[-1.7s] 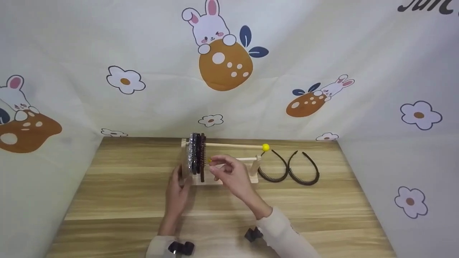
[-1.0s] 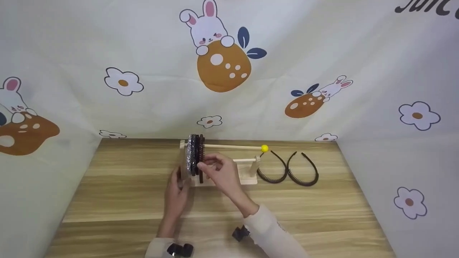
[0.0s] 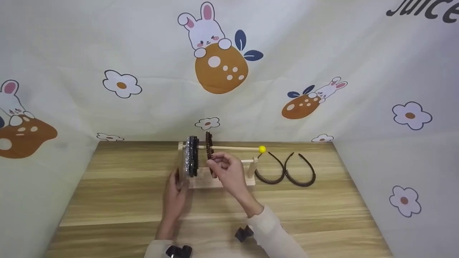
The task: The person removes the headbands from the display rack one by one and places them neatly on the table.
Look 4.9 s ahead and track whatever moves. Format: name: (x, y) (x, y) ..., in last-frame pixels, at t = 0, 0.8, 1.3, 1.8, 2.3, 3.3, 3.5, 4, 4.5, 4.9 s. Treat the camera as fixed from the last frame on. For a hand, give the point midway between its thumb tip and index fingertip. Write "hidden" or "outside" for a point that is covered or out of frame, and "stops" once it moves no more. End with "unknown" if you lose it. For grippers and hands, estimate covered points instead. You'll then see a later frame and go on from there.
brown toothed headband with rhinestones: (210, 152) (226, 146) (231, 145) (234, 143) (235, 143) (251, 139) (253, 138) (259, 137) (267, 137) (271, 140)
right hand: (206, 162) (223, 154) (230, 151) (235, 149) (237, 149) (254, 144) (257, 144) (263, 142) (271, 143) (275, 146)

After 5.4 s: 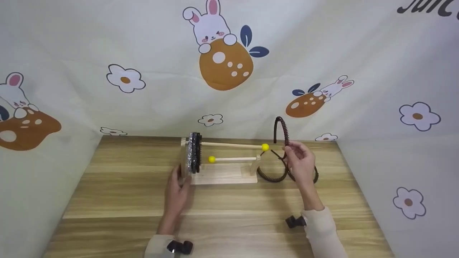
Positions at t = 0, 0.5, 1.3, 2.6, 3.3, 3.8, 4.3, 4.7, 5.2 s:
brown toothed headband with rhinestones: (282, 139) (290, 140) (294, 149) (317, 158) (328, 161) (335, 167) (339, 170) stops
right hand: (283, 148) (291, 151) (300, 162) (320, 177) (332, 183) (341, 186) (346, 189) stops

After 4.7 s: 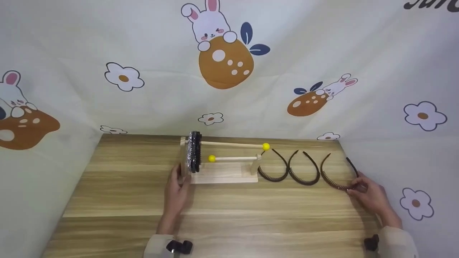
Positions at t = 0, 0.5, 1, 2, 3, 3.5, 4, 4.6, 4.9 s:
right hand: (347, 191) (346, 189) (343, 180) (268, 168) (216, 167) (208, 162) (201, 159) (196, 158) (193, 160)

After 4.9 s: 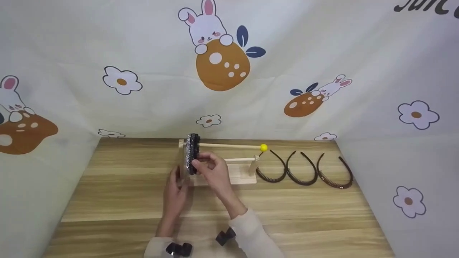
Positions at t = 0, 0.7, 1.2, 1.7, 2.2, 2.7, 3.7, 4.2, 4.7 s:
black toothed headband: (196, 153) (203, 153) (213, 150) (221, 147) (227, 143) (234, 142) (253, 138) (258, 137) (265, 137)
right hand: (191, 162) (196, 161) (207, 157) (217, 154) (226, 150) (234, 149) (255, 145) (259, 144) (268, 143)

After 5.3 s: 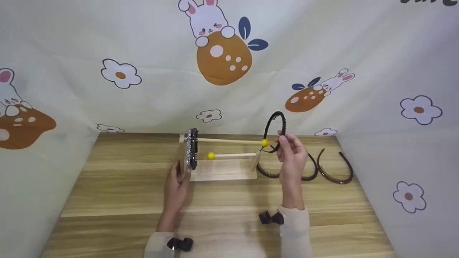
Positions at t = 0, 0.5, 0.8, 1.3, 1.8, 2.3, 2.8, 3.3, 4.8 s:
black toothed headband: (275, 132) (283, 136) (284, 142) (283, 150) (285, 157) (290, 166) (276, 186) (277, 195) (277, 202)
right hand: (277, 137) (284, 142) (285, 148) (283, 159) (287, 174) (290, 185) (285, 203) (287, 211) (285, 218)

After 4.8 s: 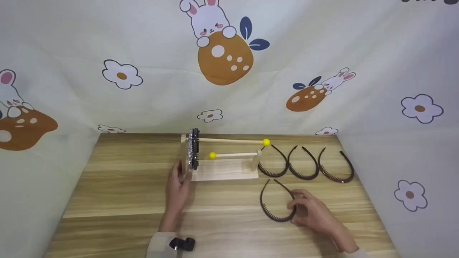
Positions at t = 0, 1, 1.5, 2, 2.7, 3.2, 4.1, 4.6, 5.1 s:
right hand: (287, 218) (281, 181) (268, 171) (252, 167) (226, 161) (213, 160) (197, 158) (192, 158) (192, 160)

